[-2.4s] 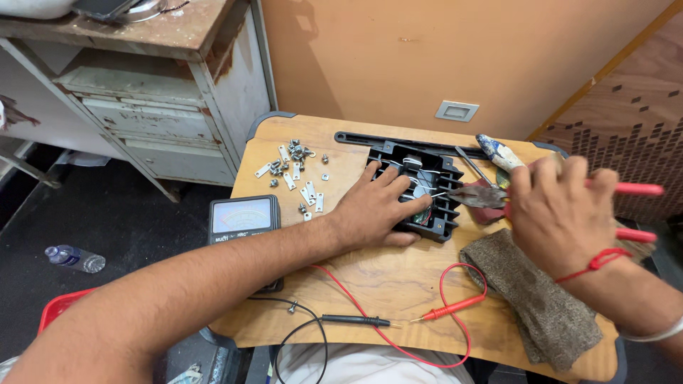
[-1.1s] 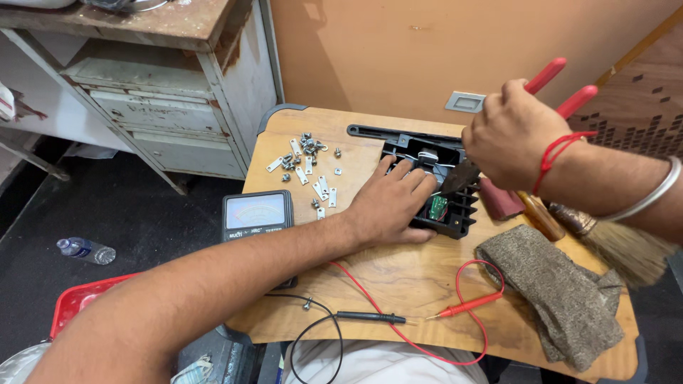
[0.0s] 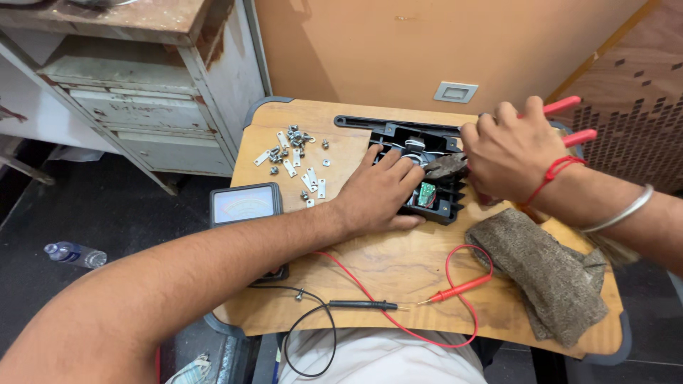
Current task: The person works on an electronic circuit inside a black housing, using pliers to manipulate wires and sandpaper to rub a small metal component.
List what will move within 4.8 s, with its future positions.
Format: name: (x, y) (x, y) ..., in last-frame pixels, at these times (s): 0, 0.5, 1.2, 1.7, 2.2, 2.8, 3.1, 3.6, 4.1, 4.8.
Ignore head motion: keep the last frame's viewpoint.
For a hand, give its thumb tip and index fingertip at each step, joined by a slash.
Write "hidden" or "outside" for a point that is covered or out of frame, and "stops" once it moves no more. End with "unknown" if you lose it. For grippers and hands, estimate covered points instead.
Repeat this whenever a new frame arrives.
red-handled pliers: (486, 155) (521, 167) (525, 161) (527, 184) (510, 184) (510, 170) (510, 173) (560, 187) (562, 222) (528, 247)
left hand: (415, 224)/(414, 177) (412, 222)/(428, 175) (444, 186)/(430, 179) (426, 175)/(430, 167) (433, 175)/(430, 165) (420, 180)/(432, 167) (422, 181)/(432, 167) (427, 182)/(429, 183) (422, 183)/(433, 180) (362, 145)/(367, 130)
right hand: (482, 185)/(490, 142) (528, 178)/(543, 152) (542, 176)/(552, 147) (527, 197)/(546, 173) (514, 202)/(529, 176) (509, 181)/(518, 161) (508, 183)/(520, 166) (558, 192)/(579, 180) (557, 234)/(577, 214) (526, 268)/(548, 243)

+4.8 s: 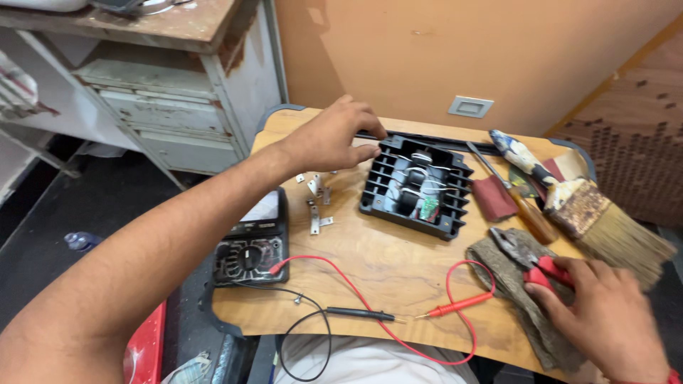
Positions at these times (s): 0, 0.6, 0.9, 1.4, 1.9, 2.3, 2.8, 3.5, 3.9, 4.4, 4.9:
red-handled pliers: (540, 269) hidden hidden hidden hidden (545, 286) stops
left hand: (374, 155)/(380, 140) (398, 214)/(397, 193) (397, 241)/(394, 191) (385, 224)/(394, 160) (382, 221)/(380, 151) (360, 226)/(385, 147) (387, 221)/(411, 144) (431, 192)/(430, 189) (439, 189)/(444, 173) (442, 184)/(447, 169) (439, 199)/(428, 196)
right hand: (536, 291)/(562, 266) (435, 225)/(442, 200) (420, 236)/(442, 152) (414, 176)/(410, 160) (417, 172)/(406, 162) (447, 209)/(462, 140) (452, 215)/(474, 179) (448, 216)/(451, 193) (456, 212)/(452, 193) (474, 207)/(463, 192) (480, 216)/(478, 207)

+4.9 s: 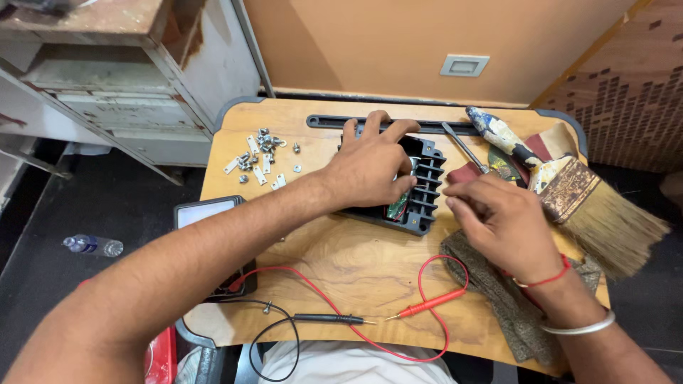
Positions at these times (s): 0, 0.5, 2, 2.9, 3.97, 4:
black analog multimeter: (210, 233) (210, 233) (210, 233) (210, 233) (235, 232) (235, 231)
left hand: (409, 188)/(399, 185) (400, 194)/(395, 175) (407, 182)/(402, 159) (401, 164)/(397, 153) (251, 244)/(196, 184) (250, 241)/(197, 183)
right hand: (453, 204)/(451, 194) (436, 202)/(426, 189) (416, 216)/(433, 178) (417, 215)/(431, 184) (403, 229)/(388, 133) (406, 228)/(390, 135)

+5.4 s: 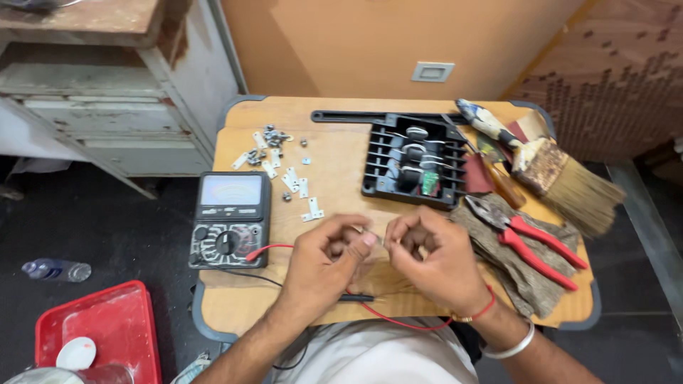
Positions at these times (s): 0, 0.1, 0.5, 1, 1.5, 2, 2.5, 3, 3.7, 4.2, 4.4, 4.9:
wide worn paintbrush: (541, 164) (541, 164) (555, 181) (585, 173) (572, 171) (553, 175) stops
maroon sandpaper piece: (477, 175) (477, 175) (477, 175) (477, 175) (477, 175) (539, 193) (637, 227) (503, 246) (488, 270) (481, 309) (496, 314) (466, 302)
small metal terminal plate: (377, 241) (397, 249) (418, 242) (425, 239) (431, 235) (437, 232) (432, 235) hidden hidden hidden hidden (390, 233)
left hand: (369, 242)/(370, 231) (388, 241)/(391, 240) (407, 236)/(411, 227) (416, 231)/(417, 214) (435, 233)/(434, 224) (429, 225)/(425, 223) (423, 241)/(424, 226) (412, 246)/(409, 241) (428, 236)/(437, 242) (422, 274)/(442, 239) (414, 241)/(426, 231) (418, 275)/(438, 258)
right hand: (391, 244)/(397, 238) (408, 257)/(418, 250) (561, 175)/(587, 160) (576, 198)/(613, 145) (548, 189)/(593, 155) (491, 204)/(513, 203) (552, 213)/(536, 193) (485, 230)/(491, 241) (469, 253)/(499, 259) (471, 279)/(477, 279) (478, 264)/(480, 269) (490, 269)/(467, 245)

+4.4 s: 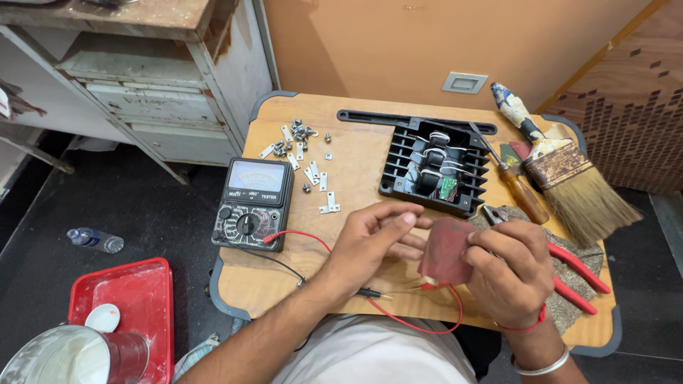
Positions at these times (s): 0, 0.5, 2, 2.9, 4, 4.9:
black ribbed circuit housing: (435, 166) (435, 166) (409, 159) (416, 141) stops
maroon sandpaper piece: (448, 252) (426, 238) (361, 227) (356, 222) (418, 216) (419, 209)
small metal terminal plate: hidden (384, 215) (384, 215) (384, 215) (425, 211) (414, 216)
left hand: (406, 221)/(420, 213) (406, 250)/(424, 232) (366, 225)/(373, 216) (362, 220)/(371, 218) (408, 212)/(416, 212) (402, 208)/(419, 204)
right hand: (469, 244)/(469, 248) (480, 249)/(460, 227) (431, 206)/(417, 119) (411, 202)/(424, 197) (426, 217)/(432, 205) (413, 225)/(427, 207)

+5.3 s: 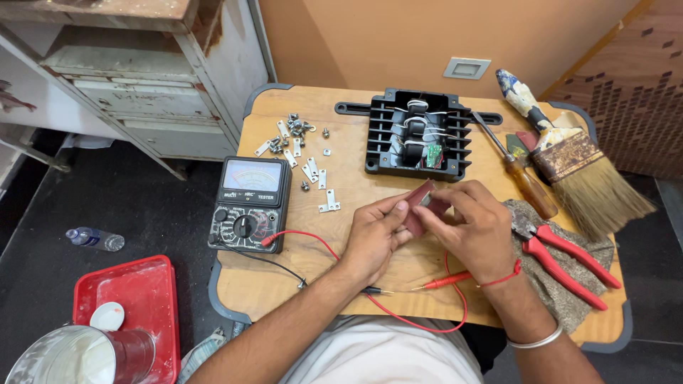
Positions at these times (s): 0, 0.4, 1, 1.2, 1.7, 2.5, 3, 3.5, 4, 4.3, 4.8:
maroon sandpaper piece: (417, 207) (421, 204) (418, 199) (419, 204) (424, 199) (429, 200) (424, 204) (428, 198) (420, 204) (422, 204) (426, 199)
small metal terminal plate: (426, 199) (408, 214) (413, 207) (427, 198) (414, 218) (432, 208) (438, 196) (422, 207) (436, 194) (438, 191) (423, 206)
right hand: (419, 211)/(432, 196) (410, 218)/(426, 202) (411, 216)/(425, 201) (418, 212)/(429, 195) (411, 230)/(425, 211) (421, 220)/(438, 205) (426, 211)/(444, 196) (413, 221)/(431, 204) (421, 209)/(439, 193) (424, 206)/(445, 194) (415, 218)/(433, 202)

